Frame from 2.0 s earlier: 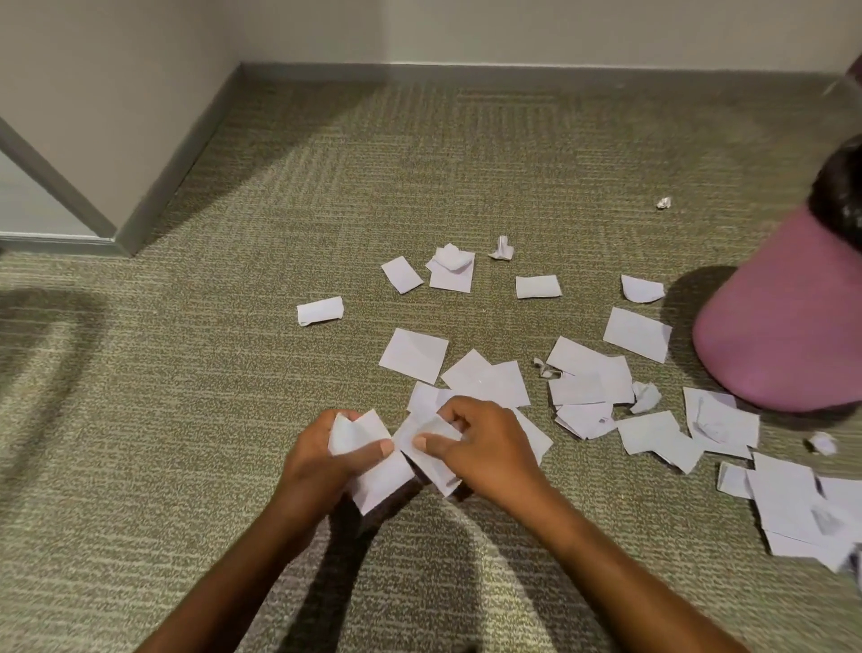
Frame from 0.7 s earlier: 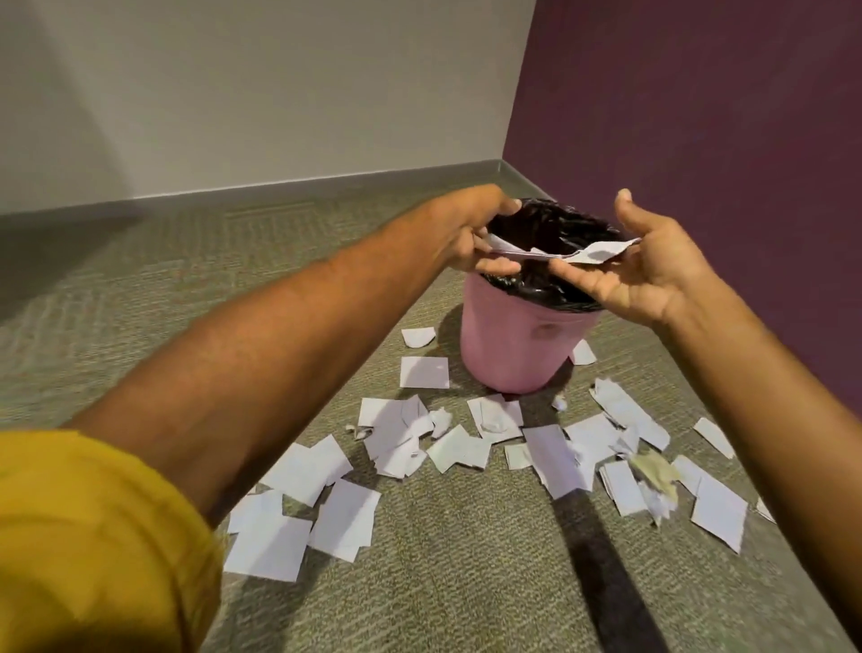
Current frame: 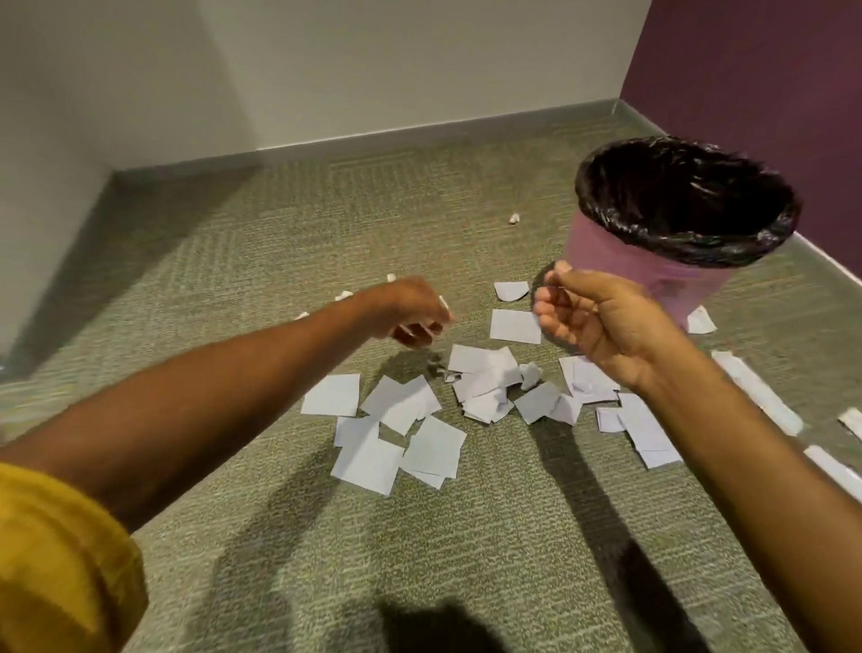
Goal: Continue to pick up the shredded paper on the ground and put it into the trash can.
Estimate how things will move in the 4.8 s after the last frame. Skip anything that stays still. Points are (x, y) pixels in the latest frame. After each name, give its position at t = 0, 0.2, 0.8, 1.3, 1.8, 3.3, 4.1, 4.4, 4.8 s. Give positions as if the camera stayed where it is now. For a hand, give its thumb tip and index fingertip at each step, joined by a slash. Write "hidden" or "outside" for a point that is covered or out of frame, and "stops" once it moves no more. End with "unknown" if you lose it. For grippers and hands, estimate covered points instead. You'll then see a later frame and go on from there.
white paper squares: (366, 460) (366, 460) (374, 466) (366, 464) (372, 442) hidden hidden hidden hidden
left hand: (446, 320)/(437, 324) (387, 404)/(377, 390) (368, 464)/(392, 425) (359, 467)/(361, 443) (371, 448)/(367, 428) (643, 171)/(640, 175) (421, 343)/(421, 336) (350, 407)/(356, 368) (334, 404)/(343, 377)
right hand: (554, 270)/(545, 281) (469, 368)/(470, 367) (420, 476)/(433, 432) (420, 477)/(426, 439) (434, 465)/(448, 447) (734, 182)/(721, 188) (509, 334)/(505, 332) (457, 367)/(453, 367) (432, 382)/(429, 379)

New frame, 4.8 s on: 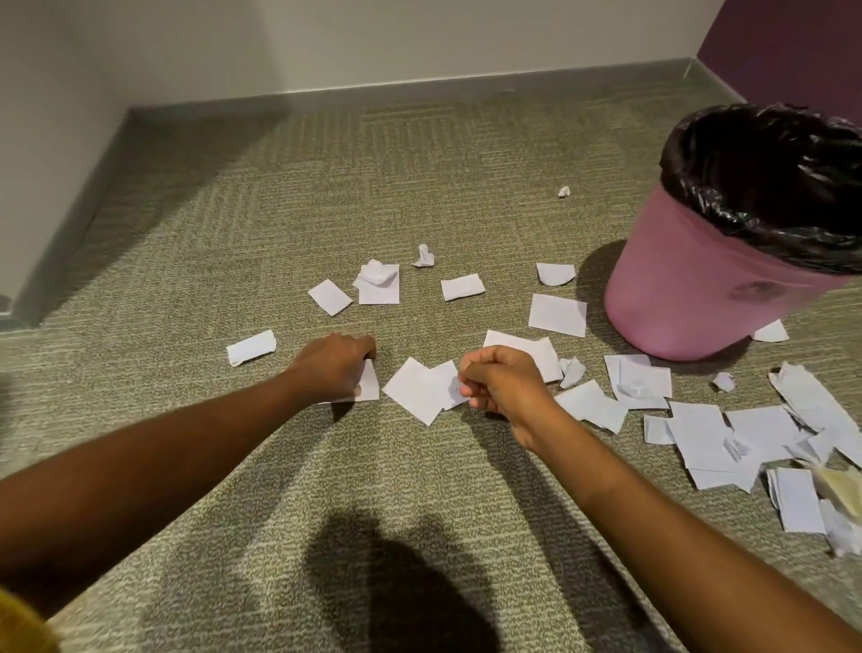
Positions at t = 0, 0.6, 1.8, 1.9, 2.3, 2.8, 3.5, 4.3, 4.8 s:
white rectangular paper pieces: (361, 384) (279, 365) (352, 371) (372, 373) (472, 348) (756, 178) hidden hidden hidden
overlapping white paper squares: (424, 388) (411, 387) (438, 423) (447, 412) (502, 336) (744, 153) hidden hidden hidden
left hand: (355, 383)/(366, 355) (284, 368)/(263, 345) (349, 367)/(347, 356) (369, 366)/(367, 357) (462, 327)/(460, 329) (694, 134)/(716, 159) (840, 114)/(790, 159) (662, 370)/(668, 373) (636, 391)/(642, 369)
right hand: (467, 374)/(463, 369) (416, 412)/(430, 359) (473, 413)/(458, 404) (490, 401)/(469, 393) (536, 350)/(531, 334) (771, 185)/(796, 155) outside outside outside

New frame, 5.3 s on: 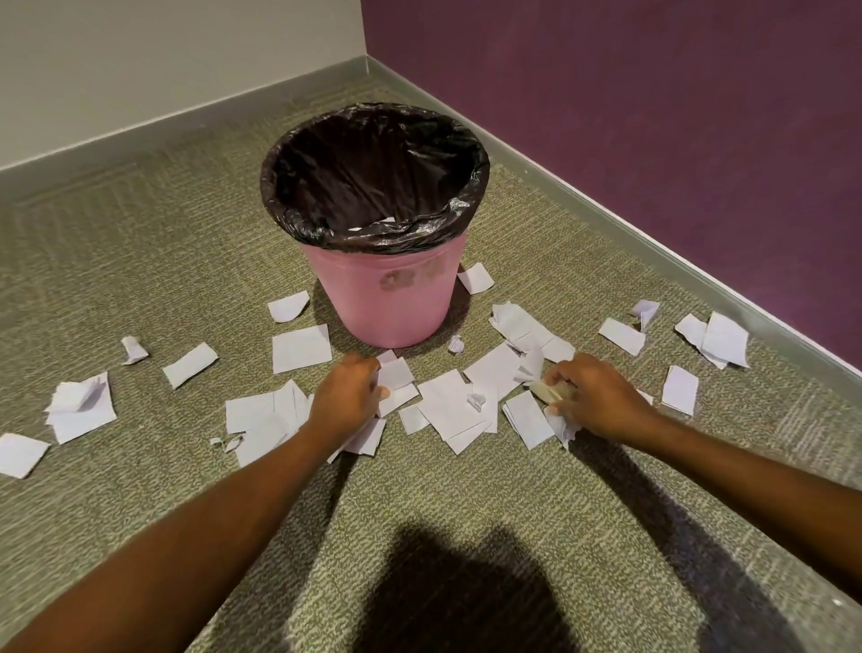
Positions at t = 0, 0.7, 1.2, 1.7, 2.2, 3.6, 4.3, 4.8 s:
folded white paper scraps: (393, 378) (395, 394) (391, 383) (438, 425) (442, 427) (406, 109) hidden hidden
crumpled yellow and white paper: (548, 394) (571, 416) (572, 439) (547, 447) (531, 441) (475, 141) (391, 212) hidden
left hand: (384, 393)/(366, 391) (381, 407)/(373, 411) (372, 393)/(375, 396) (421, 434)/(421, 434) (422, 438)/(419, 438) (421, 166)/(404, 153) (365, 164)/(360, 150) (458, 306)/(451, 314)
right hand: (553, 415)/(554, 392) (572, 417)/(561, 394) (571, 447)/(579, 430) (532, 437)/(539, 426) (527, 432)/(530, 424) (476, 123)/(485, 127) (432, 134)/(444, 137) (515, 293)/(511, 290)

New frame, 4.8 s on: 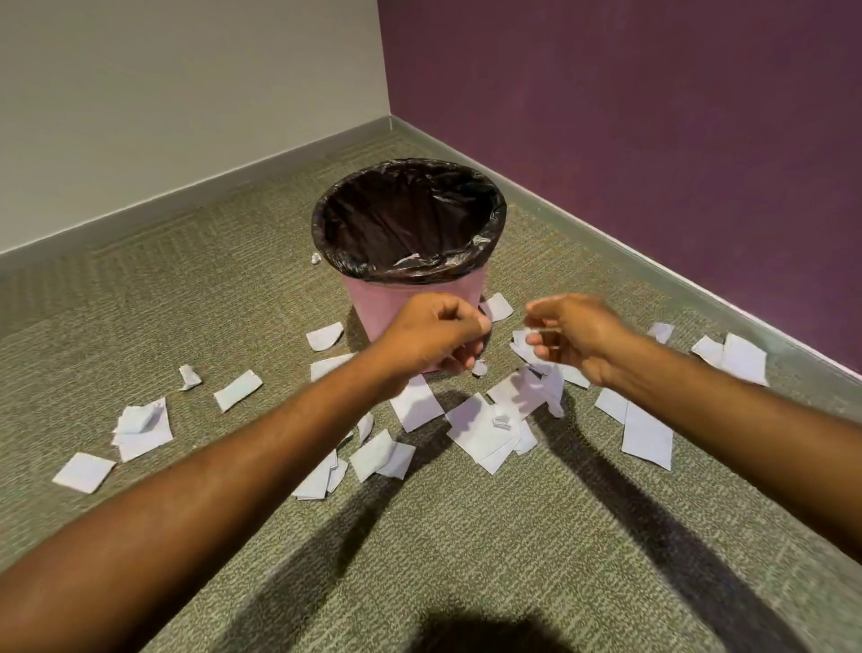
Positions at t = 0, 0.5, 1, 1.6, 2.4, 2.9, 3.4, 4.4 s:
stack of white paper sheets: (483, 431) (483, 431) (489, 432) (485, 444) (467, 479) (459, 498) (463, 505) (480, 274)
white paper scraps: (523, 436) (523, 436) (522, 428) (512, 425) (496, 430) (489, 436) (490, 435) (547, 270)
left hand: (483, 327)/(477, 335) (486, 427)/(474, 389) (476, 438)/(467, 386) (467, 436)/(472, 431) (467, 481)/(459, 466) (454, 504)/(451, 484) (456, 507)/(444, 497) (465, 274)/(472, 276)
right hand: (533, 316)/(530, 314) (529, 413)/(533, 408) (516, 425)/(520, 411) (529, 427)/(534, 427) (509, 448)/(498, 430) (519, 430)/(472, 419) (513, 441)/(486, 419) (522, 291)/(525, 270)

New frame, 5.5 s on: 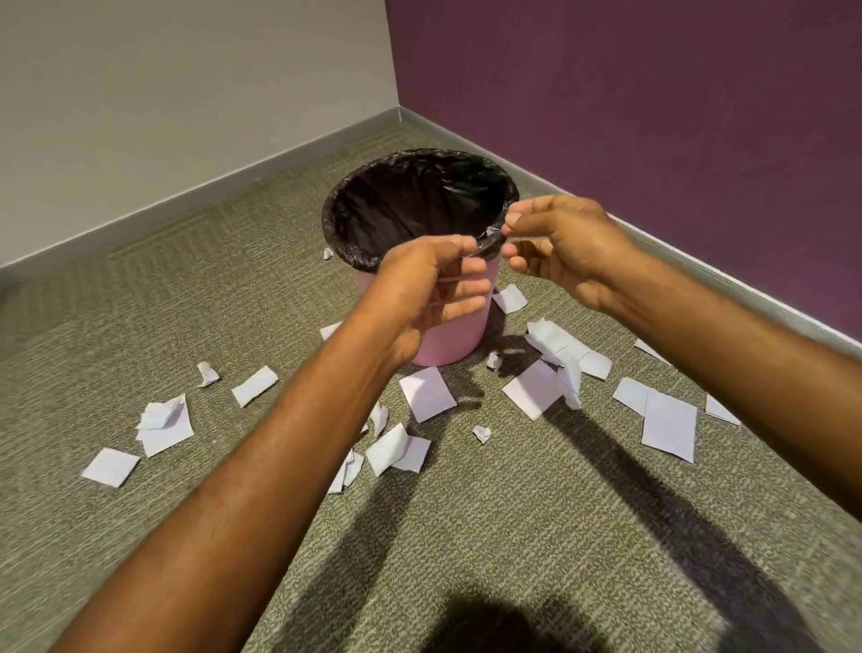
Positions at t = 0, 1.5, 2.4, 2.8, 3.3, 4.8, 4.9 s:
white paper sheet with scraps: (535, 389) (535, 389) (535, 380) (539, 382) (553, 356) hidden hidden
left hand: (462, 249)/(476, 249) (494, 369)/(499, 358) (549, 405)/(510, 376) (537, 390)/(518, 391) (552, 351)/(560, 346) unknown
right hand: (510, 228)/(511, 218) (572, 394)/(564, 371) (570, 397)/(559, 377) (573, 400)/(574, 391) (557, 355)/(554, 340) (505, 106)/(474, 160) (512, 104)/(476, 158)

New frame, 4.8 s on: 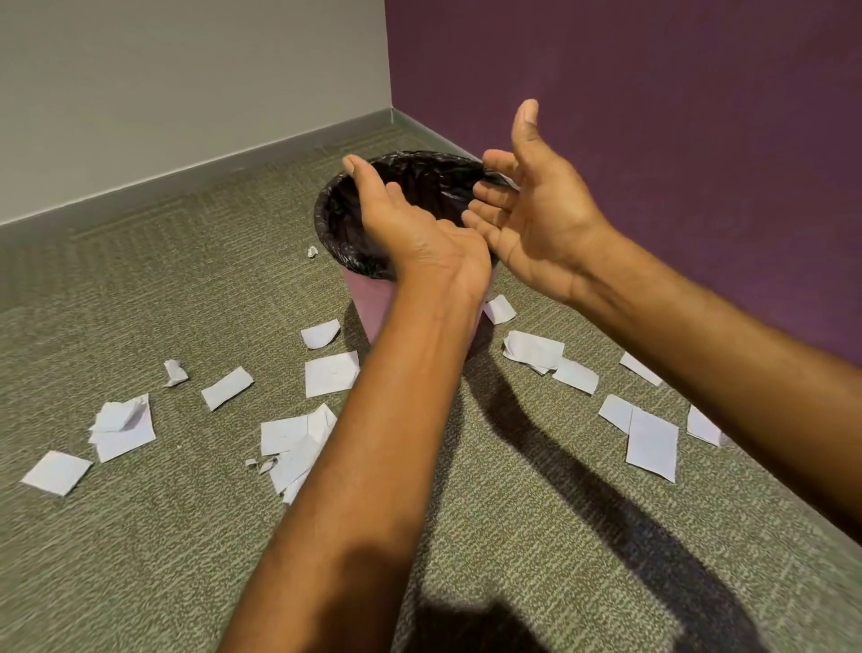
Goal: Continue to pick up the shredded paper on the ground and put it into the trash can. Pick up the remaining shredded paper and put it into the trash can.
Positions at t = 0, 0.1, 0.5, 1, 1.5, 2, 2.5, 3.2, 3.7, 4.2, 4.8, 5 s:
small white paper scraps: (617, 412) (617, 412) (617, 412) (617, 412) (636, 421) (640, 426) (640, 427) (653, 414) (658, 383) (664, 400) (589, 436) (577, 431)
white paper sheets: (653, 443) (653, 443) (653, 443) (653, 443) (657, 451) (665, 454) (671, 452) (664, 452) (659, 450) (648, 457) (646, 437) (633, 438)
right hand: (522, 113)/(481, 166) (530, 112)/(484, 165) (627, 176)/(571, 215) (628, 430)/(642, 388) (634, 474)/(646, 406) (671, 447)/(687, 433) (685, 424)/(704, 386) (648, 463)/(660, 420) (637, 470)/(657, 417) (659, 473)/(661, 446) (647, 460)/(636, 441) (625, 436)/(615, 421)

